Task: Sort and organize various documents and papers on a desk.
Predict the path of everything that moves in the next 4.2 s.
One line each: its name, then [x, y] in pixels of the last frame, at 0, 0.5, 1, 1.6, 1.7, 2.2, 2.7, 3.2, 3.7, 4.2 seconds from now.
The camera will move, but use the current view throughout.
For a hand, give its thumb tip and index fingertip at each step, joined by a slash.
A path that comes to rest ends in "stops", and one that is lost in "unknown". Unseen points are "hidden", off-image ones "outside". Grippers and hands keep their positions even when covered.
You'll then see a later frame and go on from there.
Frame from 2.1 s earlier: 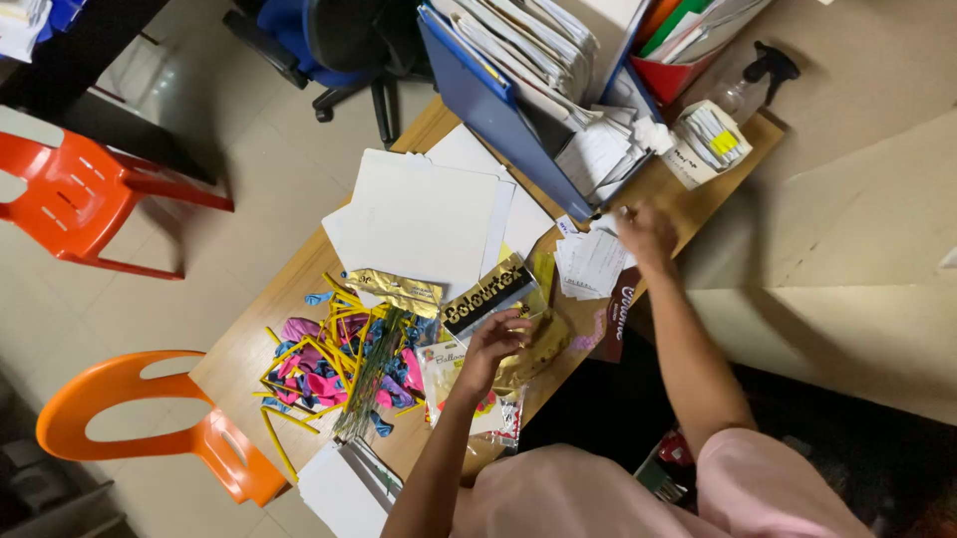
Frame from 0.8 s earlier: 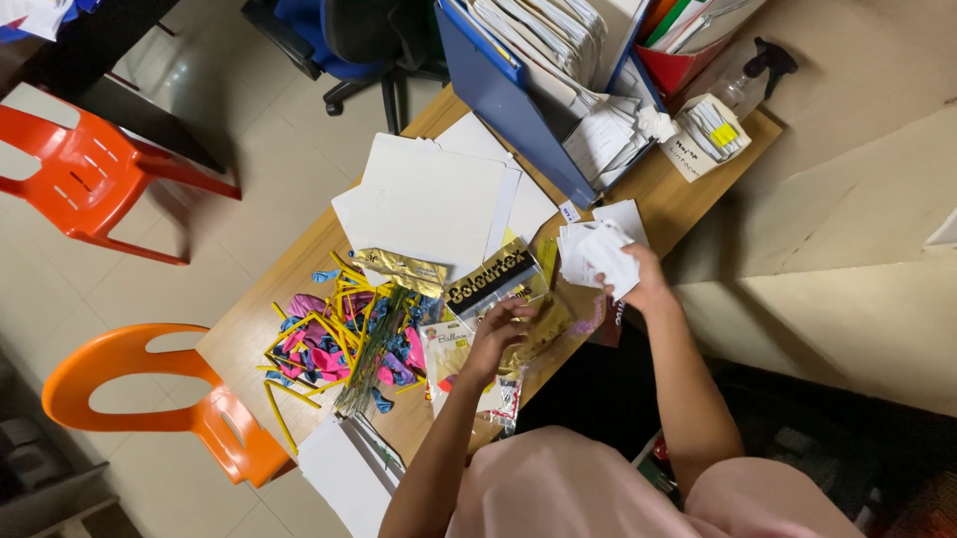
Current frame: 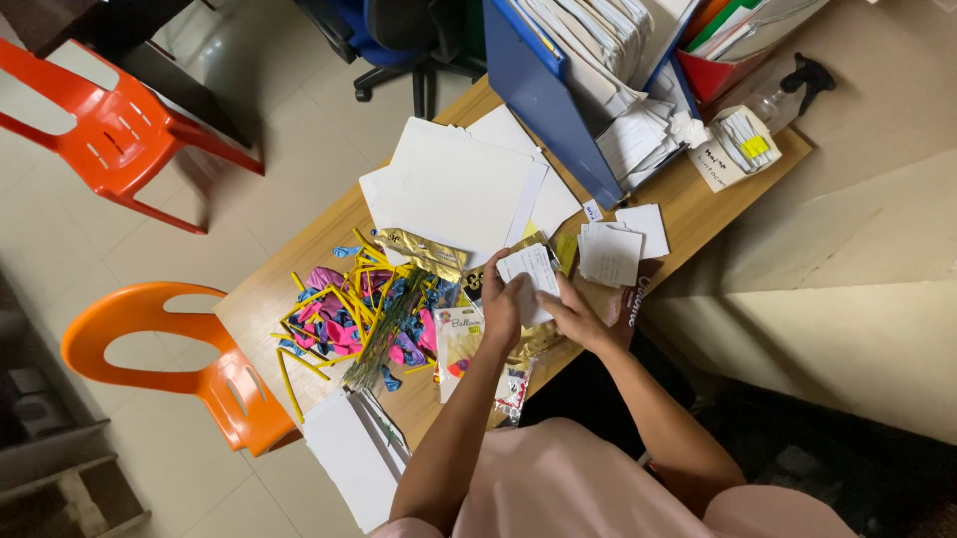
stack of white paper slips: [529, 282] [549, 281] [545, 284] [528, 274] [529, 272] [654, 134] [627, 138] stops
stack of white paper slips: [609, 254] [609, 254] [609, 254] [609, 254] [609, 254] [609, 254] [609, 254] [609, 239] [608, 245] [586, 266]
left hand: [522, 278]/[508, 250] [542, 297]/[533, 266] [533, 283]/[525, 263] [510, 272]/[488, 251] [508, 273]/[489, 252] [519, 289]/[514, 272] [515, 286]/[511, 270] [545, 289]/[543, 274] [544, 290]/[544, 281] [571, 258]/[581, 259]
right hand: [539, 296]/[543, 276] [572, 259]/[571, 250] [561, 260]/[562, 239] [543, 286]/[545, 263] [546, 282]/[545, 263] [673, 125]/[679, 115] [644, 111]/[658, 102] [583, 259]/[640, 239] [603, 271]/[638, 251] [581, 273]/[577, 259]

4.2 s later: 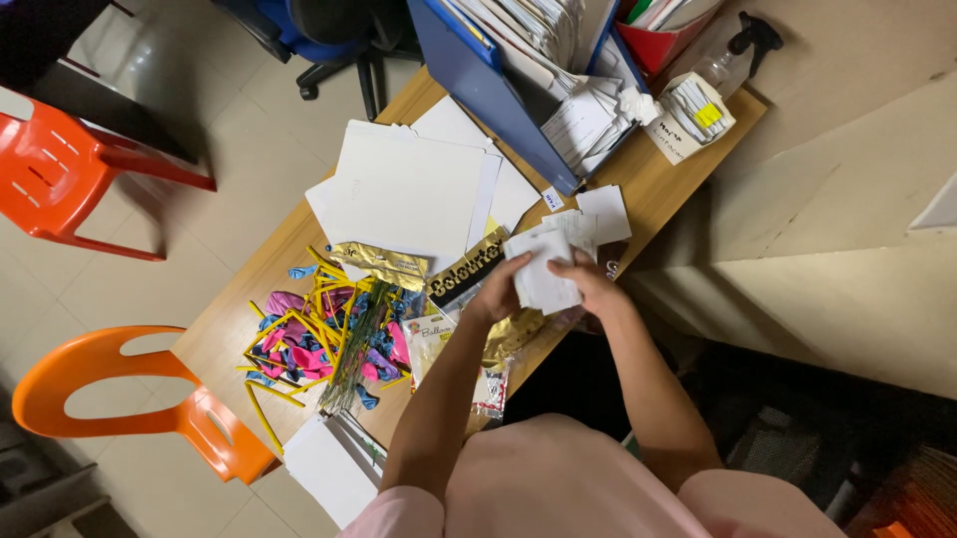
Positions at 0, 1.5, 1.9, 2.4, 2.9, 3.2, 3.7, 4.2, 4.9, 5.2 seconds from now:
stack of white paper slips: [543, 269] [492, 285] [448, 350] [370, 451] [365, 455] [374, 447] [381, 445] [366, 438] [447, 343] [575, 198]
left hand: [532, 255]/[544, 252] [491, 256]/[501, 252] [455, 347]/[433, 332] [370, 451]/[362, 439] [359, 461]/[359, 445] [370, 444]/[369, 433] [370, 447]/[376, 435] [350, 431]/[369, 425] [435, 355]/[427, 335] [473, 327]/[470, 315]
right hand: [545, 268]/[541, 251] [495, 317]/[505, 276] [460, 340]/[461, 325] [393, 440]/[394, 421] [404, 429]/[390, 415] [401, 435]/[391, 416] [412, 438]/[408, 422] [398, 425]/[401, 414] [467, 327]/[458, 333] [596, 195]/[600, 192]

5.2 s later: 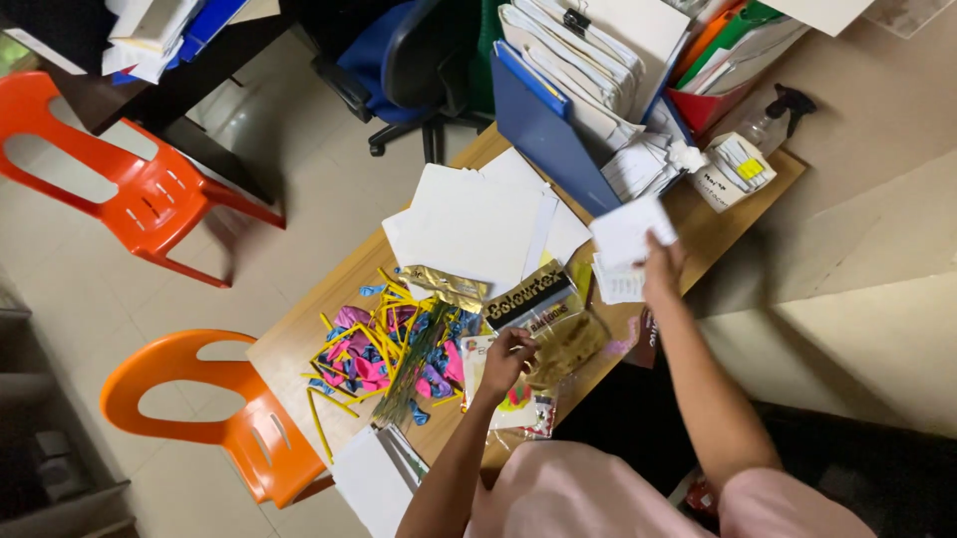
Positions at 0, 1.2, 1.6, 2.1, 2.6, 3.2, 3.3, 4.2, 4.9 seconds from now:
stack of white paper slips: [632, 232] [633, 168] stops
stack of white printed receipts: [619, 281] [619, 281] [614, 279] [613, 280] [617, 281] [565, 334] [541, 351] [434, 432] [449, 448]
left hand: [532, 347]/[529, 337] [543, 323]/[543, 313] [538, 329]/[535, 318] [532, 336]/[530, 325] [509, 353]/[509, 337] [526, 340]/[517, 317] [537, 347]/[525, 324] [424, 444]/[409, 430] [427, 476]/[417, 456]
right hand: [651, 231]/[653, 231] [631, 257]/[642, 238] [621, 279]/[605, 248] [619, 276]/[607, 252] [620, 275]/[608, 248] [562, 338]/[549, 312] [531, 353]/[520, 325] [440, 434]/[440, 418] [461, 452]/[470, 445]

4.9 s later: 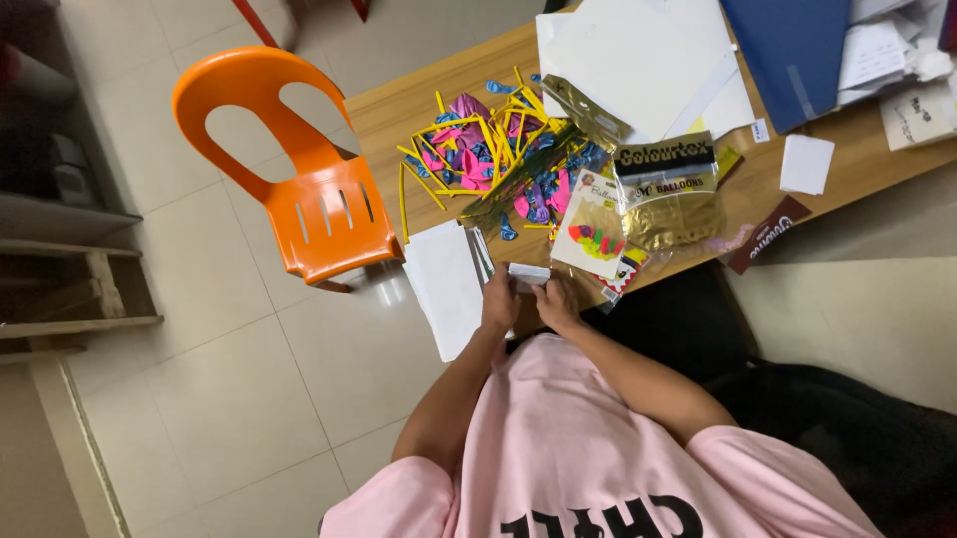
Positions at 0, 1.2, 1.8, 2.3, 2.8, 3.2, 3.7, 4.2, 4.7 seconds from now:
stack of white printed receipts: [528, 275] [883, 97] [853, 52] [875, 46] stops
stack of blank white cards: [806, 164] [806, 164] [806, 164] [806, 155] [791, 158] [792, 157] [790, 159] [786, 159] [783, 156]
left hand: [511, 286]/[510, 264] [713, 194]/[711, 172] [708, 200]/[707, 190] [698, 212]/[700, 202] [697, 217]/[699, 206] [694, 218]/[695, 208] [695, 223]/[693, 214] [684, 229]/[685, 218] [681, 232]/[683, 220]
right hand: [533, 285]/[544, 282] [894, 100]/[908, 92] [849, 57]/[889, 28] [796, 142]/[805, 152] [771, 160]/[842, 149] [774, 160]/[837, 148] [771, 162]/[825, 153] [775, 164]/[816, 150] [773, 161]/[826, 140]

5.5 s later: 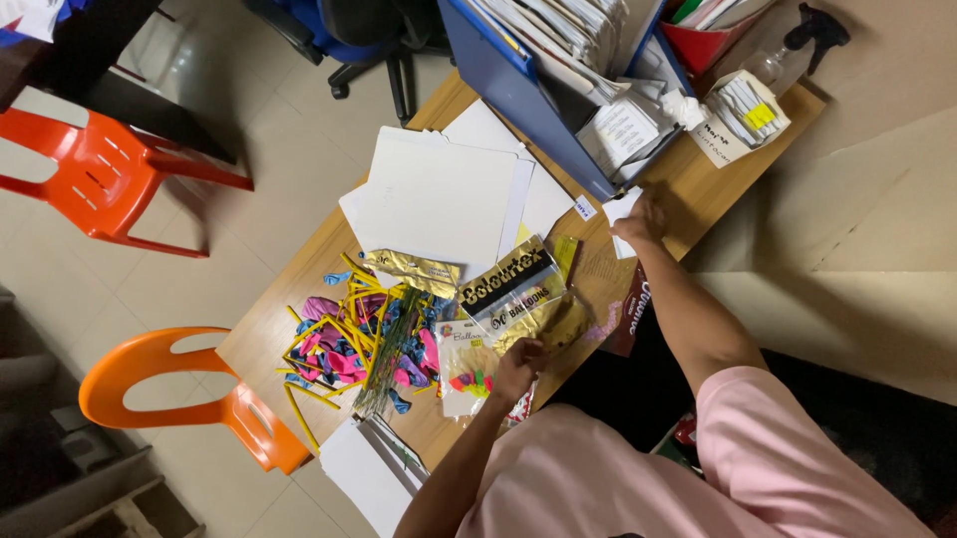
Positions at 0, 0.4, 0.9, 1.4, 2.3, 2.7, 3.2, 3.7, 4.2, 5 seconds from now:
stack of blank white cards: [622, 217] [629, 233] [499, 333] [404, 438] [432, 434] [462, 389] [633, 180] [604, 130] [619, 131] [619, 131]
single white paper slip: hidden hidden [626, 231] [626, 231] [626, 231] [626, 231] [626, 231] [626, 231] [625, 234] [565, 258]
left hand: [542, 361]/[542, 345] [539, 361]/[539, 345] [507, 346]/[498, 333] [403, 444]/[393, 442] [425, 450]/[417, 442] [441, 412]/[428, 392] [490, 370]/[490, 352] [511, 345]/[510, 326] [526, 326]/[525, 313] [556, 250]/[543, 231]
right hand: [612, 230]/[649, 194] [618, 230]/[653, 204] [496, 349]/[499, 319] [420, 439]/[411, 426] [441, 440]/[444, 422] [473, 377]/[473, 359] [644, 188]/[655, 176] [604, 136]/[623, 115] [620, 210]/[651, 193] [564, 246]/[563, 239]

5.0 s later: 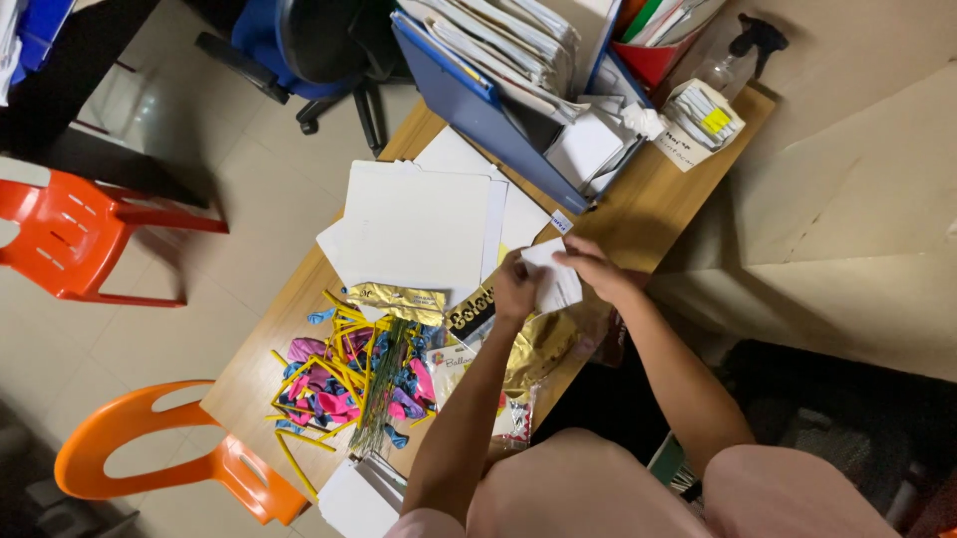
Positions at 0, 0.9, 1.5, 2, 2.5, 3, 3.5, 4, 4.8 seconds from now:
single white paper slip: [552, 275] [606, 152] [610, 150] [596, 151] [596, 151] [596, 151] [596, 151] [596, 151] hidden
small white label with blue print: [561, 221] [561, 221] [559, 228] [569, 222] [580, 215] [610, 154] hidden hidden hidden
gold Colourtex balloon packet: [511, 327] [511, 327] [511, 327] [511, 327] [511, 327] [511, 327] [518, 320] [509, 331] [553, 290]
left hand: [542, 268]/[527, 251] [582, 145]/[608, 121] [574, 168]/[592, 155] [551, 248]/[550, 221] [576, 224]/[567, 223] [538, 272]/[539, 268] [484, 328]/[478, 312] [475, 342]/[456, 333] [456, 400]/[452, 393]
right hand: [550, 264]/[548, 256] [580, 264]/[581, 266] [561, 243]/[570, 222] [571, 259]/[568, 232] [590, 218]/[588, 220] [600, 164]/[611, 158] [628, 170]/[638, 160] [535, 325]/[544, 300] [574, 289]/[588, 251]

